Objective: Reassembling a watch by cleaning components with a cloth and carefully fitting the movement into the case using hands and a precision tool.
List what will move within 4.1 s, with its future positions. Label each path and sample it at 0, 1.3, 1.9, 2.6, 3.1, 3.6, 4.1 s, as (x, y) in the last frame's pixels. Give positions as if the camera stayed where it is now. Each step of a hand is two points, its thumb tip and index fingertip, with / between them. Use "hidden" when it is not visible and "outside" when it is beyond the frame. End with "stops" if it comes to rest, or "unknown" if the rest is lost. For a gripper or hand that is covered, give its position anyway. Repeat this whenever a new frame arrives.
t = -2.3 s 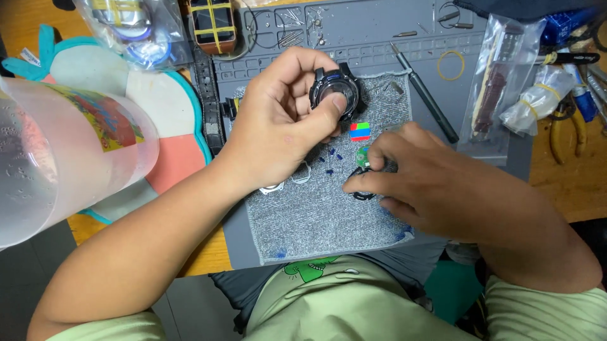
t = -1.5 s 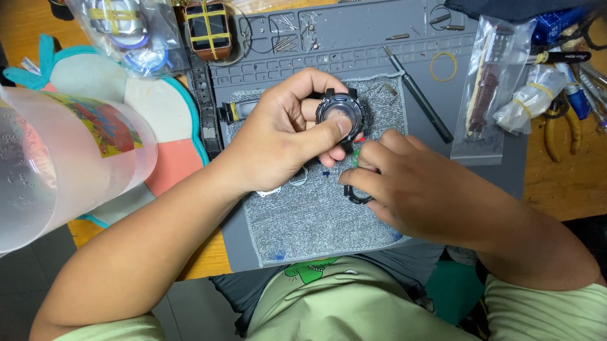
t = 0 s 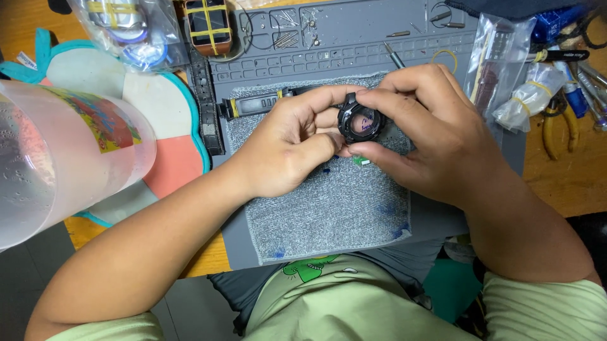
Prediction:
black watch case: (360, 119) (374, 113) (370, 112) (364, 116) (366, 124) (370, 122) (372, 145)
black watch bezel ring: (362, 121) (377, 114) (373, 114) (365, 119) (366, 127) (370, 127) (373, 150)
left hand: (337, 136)/(372, 96) (352, 136)/(365, 89) (351, 133)/(362, 87) (348, 121)/(360, 87) (353, 128)/(367, 105) (356, 128)/(373, 107) (366, 144)/(376, 138)
right hand: (351, 157)/(360, 95) (353, 126)/(397, 92) (348, 125)/(397, 100) (379, 116)/(371, 103) (385, 122)/(389, 124) (390, 122)/(395, 124) (382, 140)/(397, 144)

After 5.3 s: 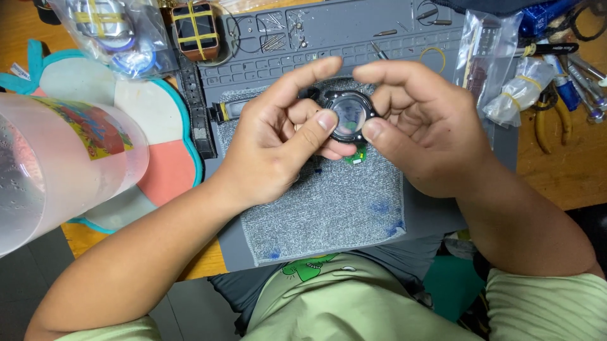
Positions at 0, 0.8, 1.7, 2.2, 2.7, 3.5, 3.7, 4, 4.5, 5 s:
black watch case: (348, 115) (348, 143) (352, 128) (356, 133) (354, 134) (358, 141) (356, 139) (352, 141) (359, 145) (358, 141)
black watch bezel ring: (349, 116) hidden (353, 123) (356, 128) (354, 129) (358, 135) (356, 134) (352, 136) (359, 141) (358, 136)
left hand: (331, 120)/(335, 62) (333, 135)/(344, 127) (321, 131)/(342, 110) (342, 154)/(347, 135) (313, 157)/(345, 136) (340, 160)/(339, 144) (309, 189)/(343, 150) (332, 161)/(344, 149) (331, 166)/(321, 154) (332, 154)/(331, 134)
right hand: (369, 126)/(359, 73) (360, 135)/(357, 119) (362, 149)/(379, 119) (365, 142)/(375, 141) (358, 144)/(376, 137) (372, 152)/(383, 146) (370, 150)/(381, 148) (371, 151)/(370, 149) (377, 164)/(387, 164) (378, 164)/(394, 150)

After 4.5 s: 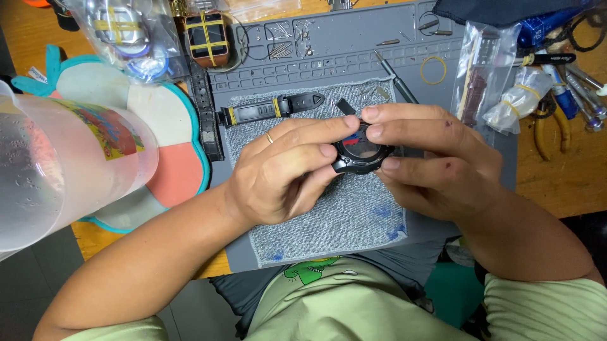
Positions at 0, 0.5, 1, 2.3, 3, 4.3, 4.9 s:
black watch case: (361, 148) (361, 144) (354, 136) (355, 137) (355, 141) (357, 137) (356, 124)
black watch bezel ring: (361, 144) (361, 140) (354, 130) (355, 132) (355, 136) (359, 132) (353, 121)
left hand: (335, 168)/(326, 156) (336, 157)/(335, 137) (332, 152)/(331, 139) (332, 156)/(340, 138) (327, 161)/(334, 149) (345, 155)/(331, 131) (345, 151)/(343, 132)
right hand: (379, 167)/(388, 166) (380, 167)/(395, 153) (379, 146)/(382, 140) (373, 151)/(376, 143) (375, 149)/(380, 150) (374, 152)/(383, 147) (366, 144)/(384, 123)

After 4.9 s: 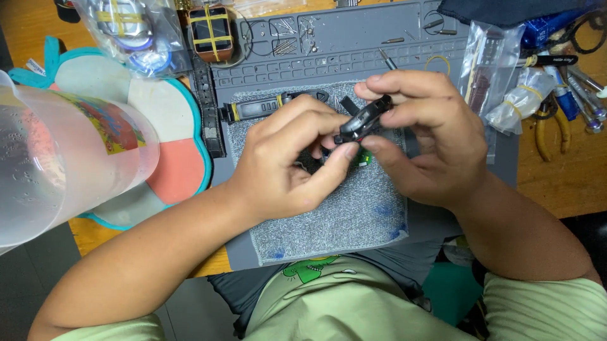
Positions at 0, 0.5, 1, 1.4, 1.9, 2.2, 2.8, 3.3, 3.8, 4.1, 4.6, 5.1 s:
black watch case: (364, 119) (364, 124) (361, 125) (365, 133) (366, 137) (361, 139) (357, 148) (358, 149) (350, 133) (350, 129) (362, 130) (362, 130)
black watch bezel ring: (361, 117) (362, 119) (361, 125) (365, 133) (366, 137) (361, 139) (357, 148) (358, 149) (350, 133) (350, 129) (362, 132) (362, 133)
left hand: (353, 147)/(351, 127) (343, 144)/(350, 123) (341, 138)/(348, 125) (346, 145)/(351, 136) (353, 148)/(359, 126) (353, 152)/(357, 131) (343, 160)/(355, 139) (347, 160)/(358, 138) (349, 141)/(347, 127) (345, 131)/(338, 134) (348, 139)/(359, 130) (346, 139)/(362, 141)
right hand: (374, 140)/(392, 119) (375, 136)/(381, 99) (384, 135)/(381, 109) (390, 138)/(384, 114) (382, 147)/(378, 124) (378, 147)/(375, 131) (382, 152)/(374, 135) (382, 155)/(375, 136) (375, 143)/(369, 101) (364, 139)/(359, 110) (380, 139)/(369, 112) (381, 136)/(369, 119)

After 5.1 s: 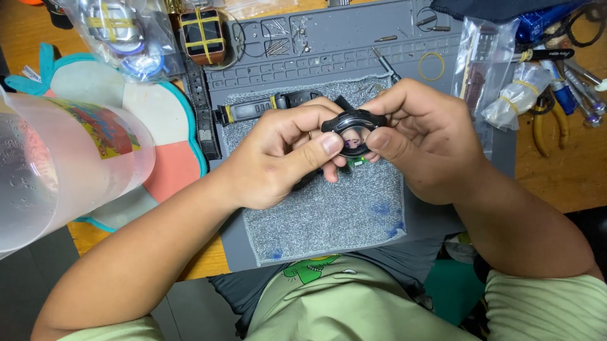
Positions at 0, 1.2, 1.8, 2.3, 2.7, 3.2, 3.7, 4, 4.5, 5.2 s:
black watch case: (354, 132) (349, 124) (351, 130) (355, 127) (352, 127) (360, 129) (363, 138) (362, 141) (350, 138) (352, 131)
black watch bezel ring: (354, 134) (351, 126) (352, 134) (355, 129) (352, 128) (360, 130) (363, 140) (362, 144) (350, 141) (352, 133)
left hand: (337, 142)/(354, 143) (345, 142)/(351, 131) (341, 145)/(350, 112) (347, 141)/(350, 118) (346, 142)/(345, 125) (345, 142)/(352, 118) (339, 150)/(352, 129) (355, 165)/(357, 132) (346, 152)/(351, 120) (337, 139)/(349, 120)
right hand: (372, 138)/(362, 120) (361, 135)/(361, 84) (368, 133)/(371, 118) (370, 137)/(367, 114) (368, 135)/(367, 109) (375, 134)/(364, 113) (380, 143)/(367, 128) (377, 152)/(372, 134) (366, 145)/(363, 123) (353, 144)/(374, 115)

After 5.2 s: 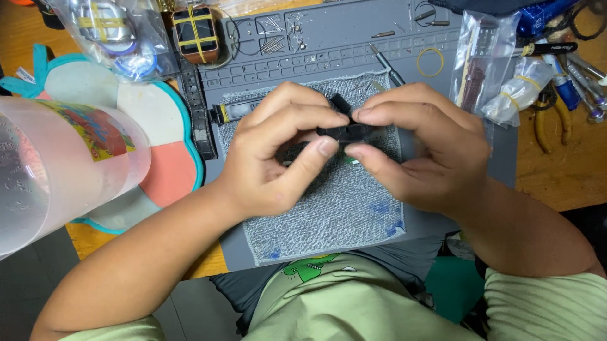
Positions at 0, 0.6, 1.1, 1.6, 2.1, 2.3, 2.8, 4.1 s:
black watch case: (346, 132) (349, 138) (345, 144) (350, 153) (345, 115) (346, 124) (348, 133) (334, 126)
black watch bezel ring: (346, 134) (349, 139) (345, 146) (350, 155) (345, 117) (346, 126) (348, 136) (331, 126)
left hand: (330, 140)/(342, 120) (327, 143)/(345, 129) (333, 153)/(348, 131) (341, 163)/(353, 141) (319, 130)/(329, 105) (328, 128)/(344, 111) (342, 148)/(343, 124) (343, 160)/(335, 90)
right hand: (348, 144)/(368, 114) (368, 148)/(365, 124) (366, 156)/(363, 134) (360, 158)/(364, 139) (362, 120)/(362, 101) (353, 132)/(354, 107) (364, 140)/(358, 122) (332, 145)/(335, 95)

